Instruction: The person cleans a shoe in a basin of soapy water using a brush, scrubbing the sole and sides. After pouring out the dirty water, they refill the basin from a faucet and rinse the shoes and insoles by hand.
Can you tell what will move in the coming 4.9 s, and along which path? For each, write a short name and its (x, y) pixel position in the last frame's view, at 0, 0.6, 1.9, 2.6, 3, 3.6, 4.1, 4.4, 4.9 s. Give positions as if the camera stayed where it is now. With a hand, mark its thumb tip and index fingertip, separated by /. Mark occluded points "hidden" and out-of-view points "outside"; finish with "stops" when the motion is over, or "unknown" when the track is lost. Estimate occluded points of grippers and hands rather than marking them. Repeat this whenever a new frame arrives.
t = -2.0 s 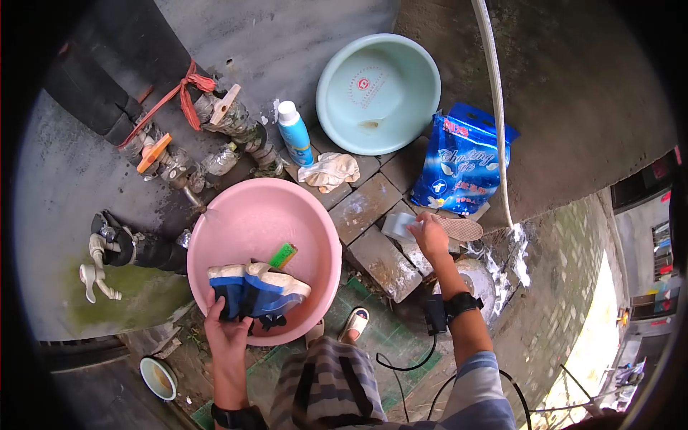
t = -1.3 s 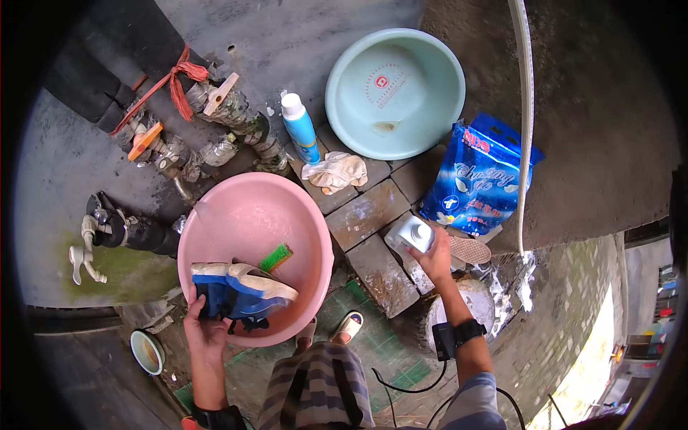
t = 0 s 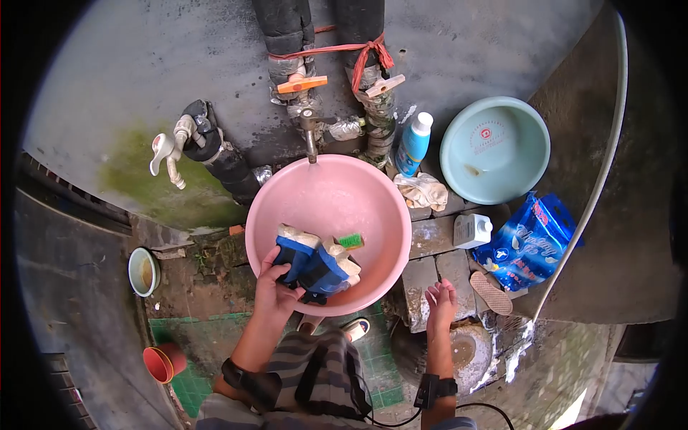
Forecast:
right hand: (444, 284)/(444, 280) (387, 267)/(384, 258) (379, 289)/(380, 281) stops

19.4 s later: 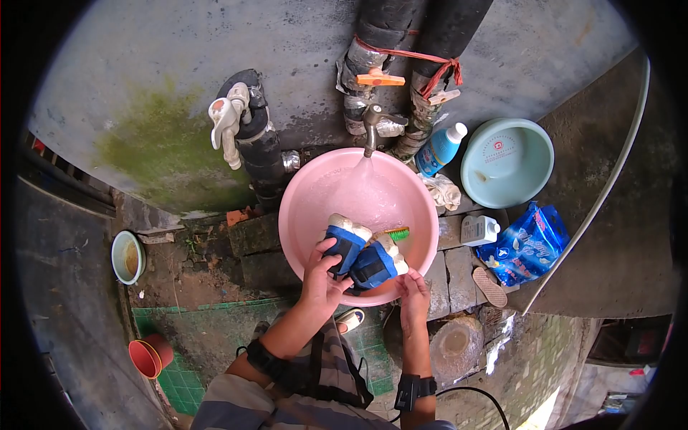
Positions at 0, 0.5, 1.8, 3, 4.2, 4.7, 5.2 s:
blue and white sneaker: (345, 242) (333, 243) (329, 242) (332, 239) (340, 237) stops
blue and white sneaker: (377, 262) (365, 266) (361, 266) (364, 262) (366, 261) stops
scrub brush with green bristles: (393, 233) (393, 233) (373, 237) (385, 216) (442, 197) (440, 191) (446, 208)
left hand: (339, 261)/(331, 240) (325, 259)/(319, 239) (322, 261)/(314, 244) (325, 258)/(316, 238) (334, 253)/(323, 232) stops
right hand: (409, 276)/(406, 269) (412, 252)/(411, 243) (380, 243)/(378, 235) (391, 238)/(392, 215) (447, 225)/(447, 205) (448, 217)/(446, 205) (458, 223)/(450, 214)

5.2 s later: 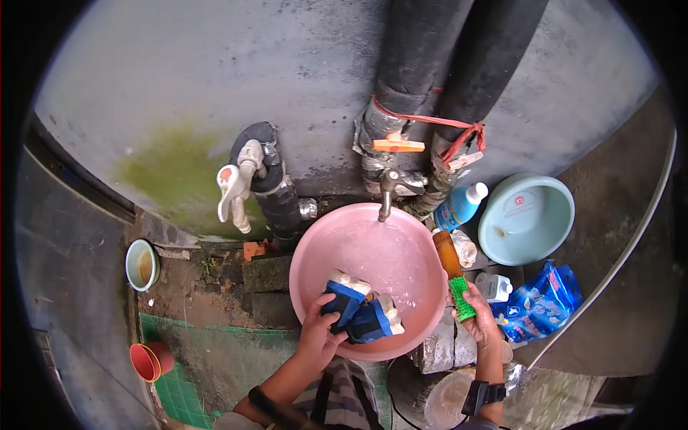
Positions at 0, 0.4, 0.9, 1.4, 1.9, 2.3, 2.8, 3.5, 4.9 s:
blue and white sneaker: (343, 299) (346, 301) (350, 299) (350, 299) (350, 294) (376, 269) (411, 283) (402, 276) (434, 322)
blue and white sneaker: (373, 320) (369, 322) (370, 320) (371, 320) (374, 320) (393, 301) (395, 326) (349, 285) (372, 331)
scrub brush with green bristles: (455, 277) (469, 274) (459, 260) (472, 230) (470, 237) stops
pink plastic basin: (369, 281) (369, 281) (369, 281) (369, 281) (369, 281) (369, 281) (369, 281) (369, 281) (391, 320)
left hand: (337, 316)/(331, 296) (337, 318)/(330, 298) (339, 318)/(331, 296) (340, 317)/(334, 297) (340, 312)/(336, 291) (371, 285)/(372, 267) (406, 311)/(422, 305) (389, 323)/(399, 314) (312, 285)/(323, 285)
right hand: (466, 292)/(459, 282) (478, 283)/(472, 276) (469, 267)/(472, 259) (473, 243)/(478, 232) (402, 229)/(409, 186) (436, 285)/(437, 263) (448, 298)/(443, 287) (436, 293)/(440, 281) (481, 335)/(472, 335)

